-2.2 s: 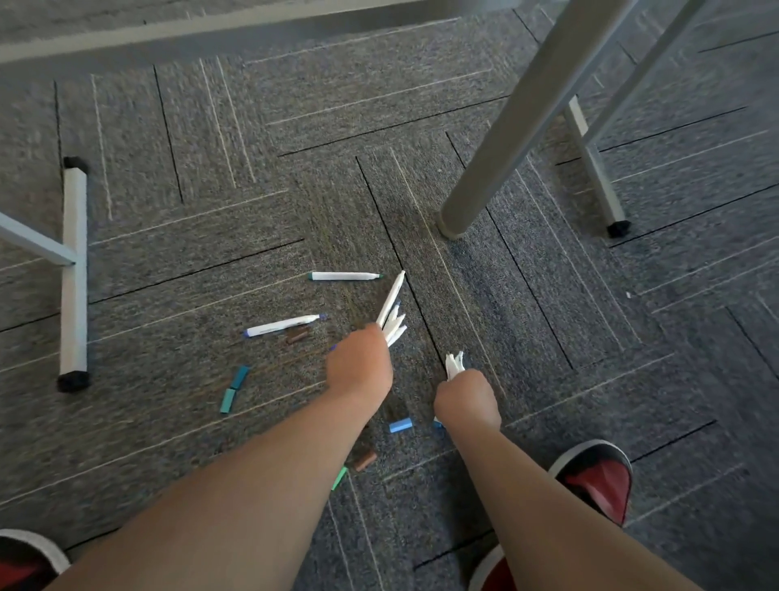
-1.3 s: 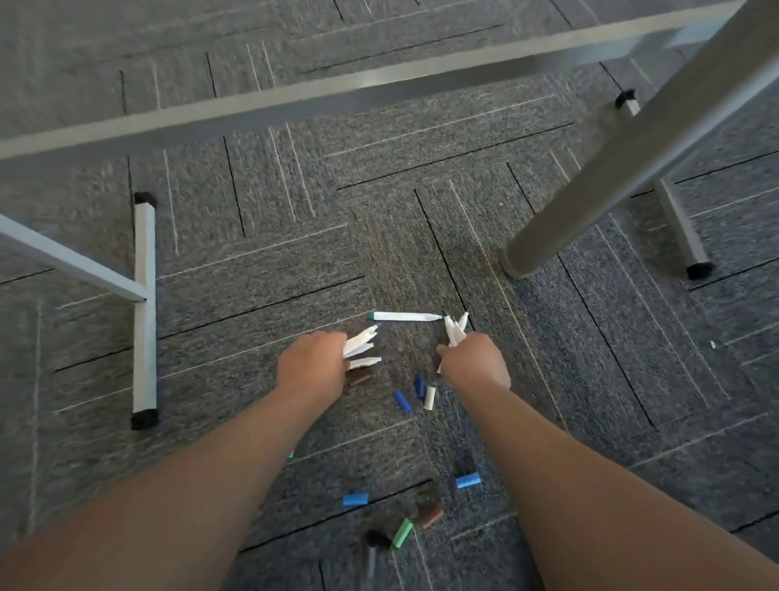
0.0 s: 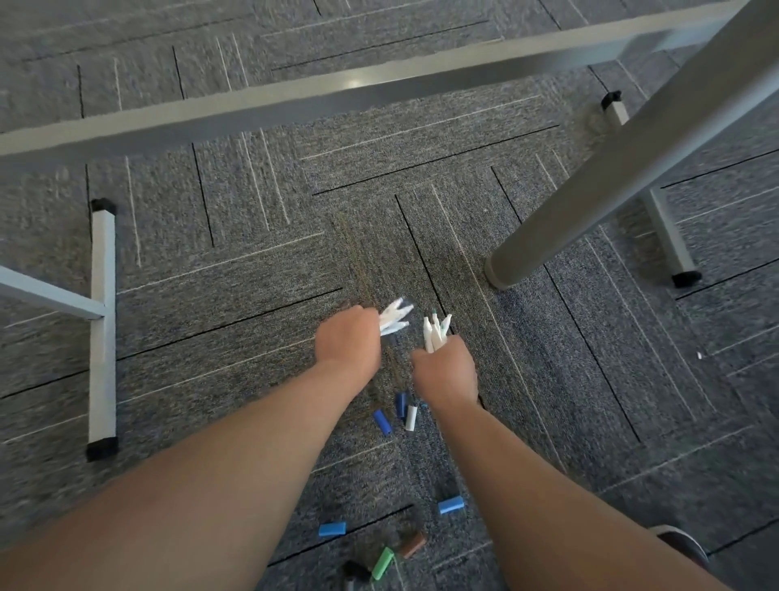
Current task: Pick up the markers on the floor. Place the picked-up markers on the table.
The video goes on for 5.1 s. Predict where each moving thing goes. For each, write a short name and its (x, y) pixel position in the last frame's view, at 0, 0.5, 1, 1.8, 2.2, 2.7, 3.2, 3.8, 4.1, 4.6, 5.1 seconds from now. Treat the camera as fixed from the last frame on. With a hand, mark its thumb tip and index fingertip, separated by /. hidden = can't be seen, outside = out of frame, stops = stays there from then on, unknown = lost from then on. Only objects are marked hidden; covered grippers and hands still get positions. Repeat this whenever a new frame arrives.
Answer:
bunch of white markers: (389, 319) (360, 287) hidden hidden hidden hidden hidden hidden hidden hidden hidden
bunch of white markers: (436, 335) (427, 278) hidden hidden hidden hidden hidden hidden hidden hidden hidden
left hand: (362, 333)/(368, 329) (388, 312)/(384, 315) unknown
right hand: (422, 351)/(432, 349) (410, 317)/(401, 323) unknown

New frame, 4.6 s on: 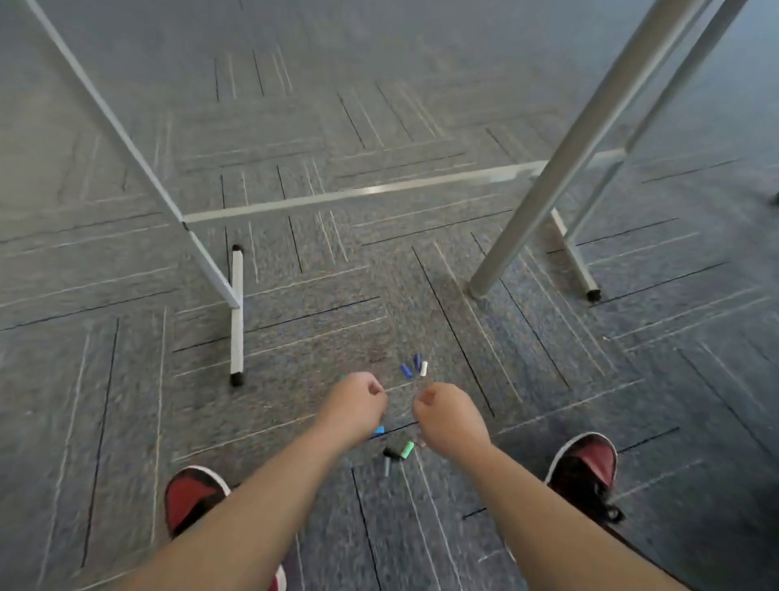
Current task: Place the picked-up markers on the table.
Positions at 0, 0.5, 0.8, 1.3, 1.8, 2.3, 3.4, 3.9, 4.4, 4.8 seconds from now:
left hand: (377, 395)/(383, 404) (389, 457)/(379, 456) (377, 454)/(378, 459) (384, 451)/(394, 431) (380, 456)/(393, 441) (379, 430)/(381, 413) (402, 375)/(399, 372) (396, 375)/(405, 362) (394, 373)/(403, 367) (381, 367)/(386, 359)
right hand: (421, 401)/(428, 420) (412, 454)/(404, 439) (406, 450)/(398, 438) (438, 438)/(430, 425) (432, 449)/(424, 437) (456, 430)/(447, 414) (426, 378)/(431, 388) (427, 370)/(425, 364) (423, 359)/(424, 357) (416, 364)/(419, 365)

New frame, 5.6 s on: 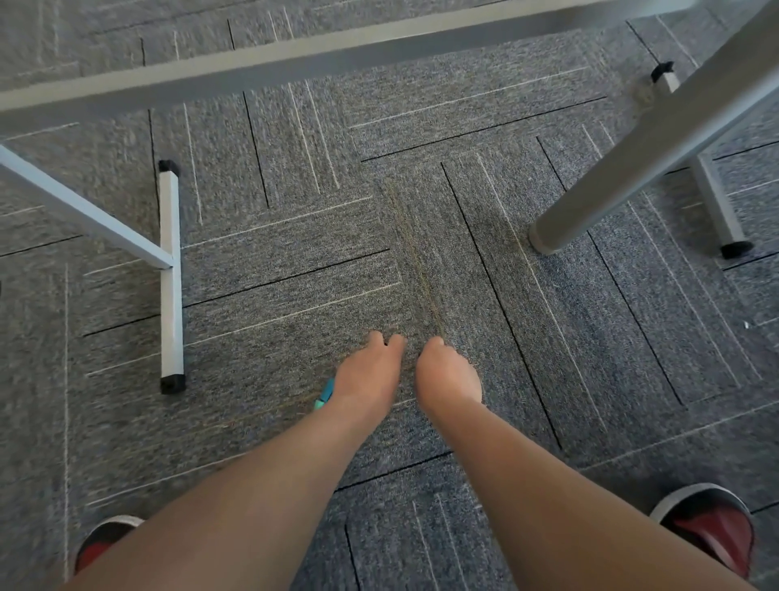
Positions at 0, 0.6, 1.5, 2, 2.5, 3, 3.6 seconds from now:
teal marker cap: (327, 390) (326, 390) (324, 391) (339, 384) (390, 195) hidden hidden
mint green marker cap: (319, 405) hidden hidden hidden (342, 215) hidden hidden
left hand: (373, 372)/(393, 343) (356, 362)/(360, 356) (307, 409)/(315, 407) (310, 389)/(305, 393) (344, 218)/(330, 222) unknown
right hand: (440, 365)/(438, 350) (388, 350)/(392, 355) (352, 396)/(327, 375) (343, 394)/(348, 387) (398, 241)/(400, 240) unknown

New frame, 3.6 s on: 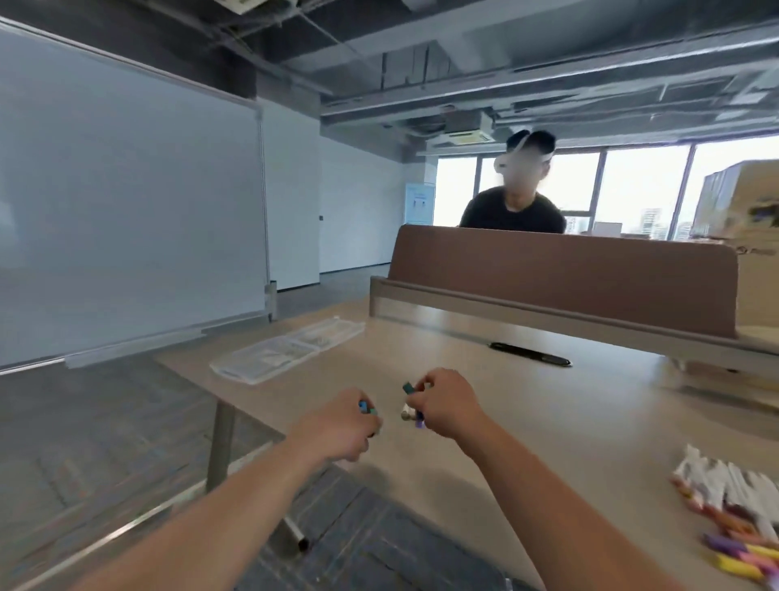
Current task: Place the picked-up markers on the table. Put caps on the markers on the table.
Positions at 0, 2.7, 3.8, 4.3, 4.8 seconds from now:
left hand: (375, 424)/(372, 419) (413, 423)/(412, 416) outside outside outside
right hand: (410, 407)/(411, 409) (453, 446)/(465, 450) outside outside outside

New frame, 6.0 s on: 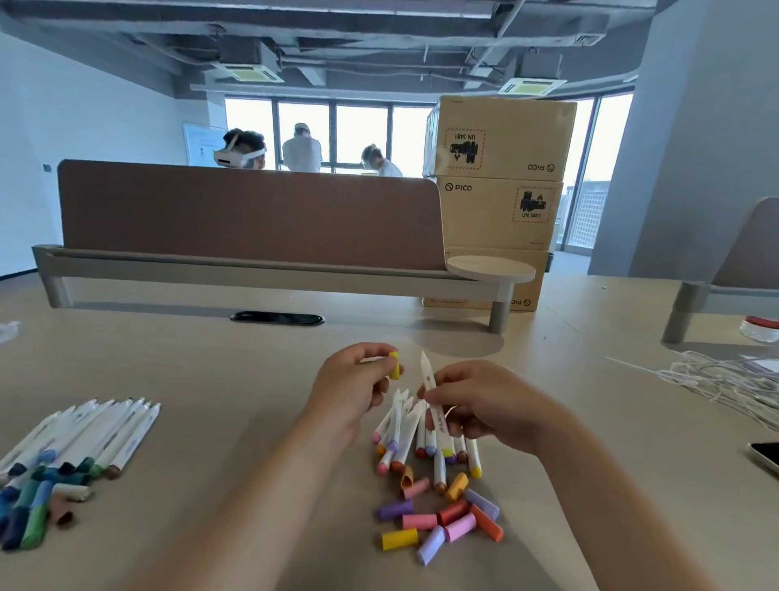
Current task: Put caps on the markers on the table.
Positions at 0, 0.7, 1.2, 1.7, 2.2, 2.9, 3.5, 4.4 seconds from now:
white marker with lemon yellow end: (436, 405) (428, 429) (471, 411) (500, 441) (509, 463) stops
lemon yellow marker cap: (394, 364) (402, 377) (446, 375) (483, 409) hidden hidden hidden hidden
white marker with golden yellow end: (472, 453) (472, 453) (472, 453) (472, 453) (472, 457) (421, 423) (426, 418) (425, 433)
golden yellow marker cap: (399, 539) (399, 539) (399, 539) (399, 539) (399, 539) (404, 540) (372, 391) (368, 379)
left hand: (392, 362)/(398, 354) (400, 371)/(399, 369) (412, 378)/(414, 358) (437, 419)/(441, 419) (432, 430)/(424, 432) (400, 545)/(391, 532) (364, 410)/(363, 398) (361, 384)/(369, 372)
right hand: (428, 398)/(426, 408) (415, 418)/(411, 427) (457, 406)/(463, 401) (482, 418)/(500, 422) (471, 435)/(484, 443) (418, 418)/(429, 430) (422, 407)/(419, 415) (417, 417)/(415, 430)

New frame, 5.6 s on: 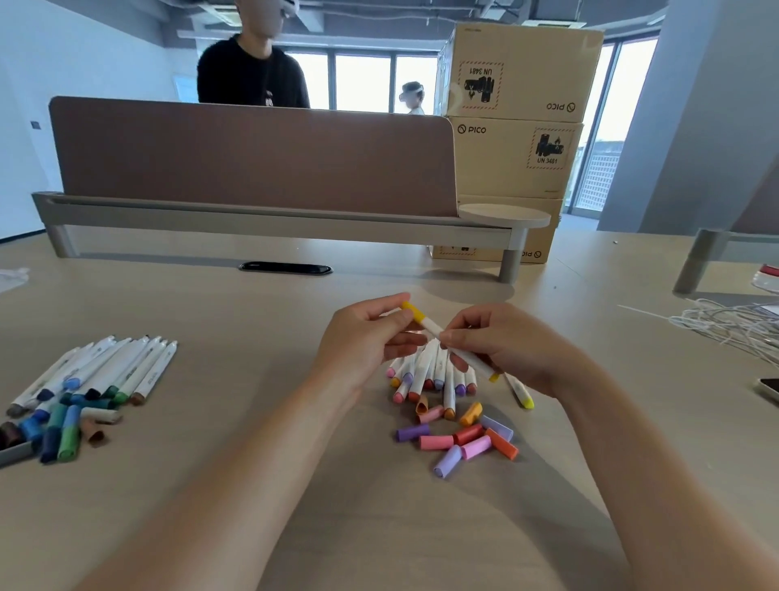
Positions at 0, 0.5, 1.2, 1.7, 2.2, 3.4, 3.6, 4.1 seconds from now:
white marker with golden yellow end: (459, 349) (508, 373) (515, 383) (521, 392) stops
golden yellow marker cap: (413, 312) (485, 347) hidden hidden hidden hidden hidden hidden
white marker with dusty pink end: (470, 378) (470, 378) (474, 368) (479, 344) (480, 343) (474, 345) (474, 346) (446, 346)
dusty pink marker cap: (431, 414) (431, 414) (431, 414) (431, 414) (431, 414) (425, 418) (419, 390) (406, 328)
left hand: (406, 316)/(407, 297) (440, 314)/(449, 315) (445, 342)/(449, 340) (444, 391)/(439, 391) (432, 396)/(434, 397) (444, 407)/(428, 412) (438, 407)/(421, 406) (407, 312)/(407, 311)
right hand: (440, 333)/(442, 352) (502, 357)/(518, 358) (476, 365)/(479, 364) (474, 341)/(478, 353) (463, 332)/(469, 347) (456, 331)/(461, 345) (457, 333)/(463, 347) (439, 348)/(444, 359)

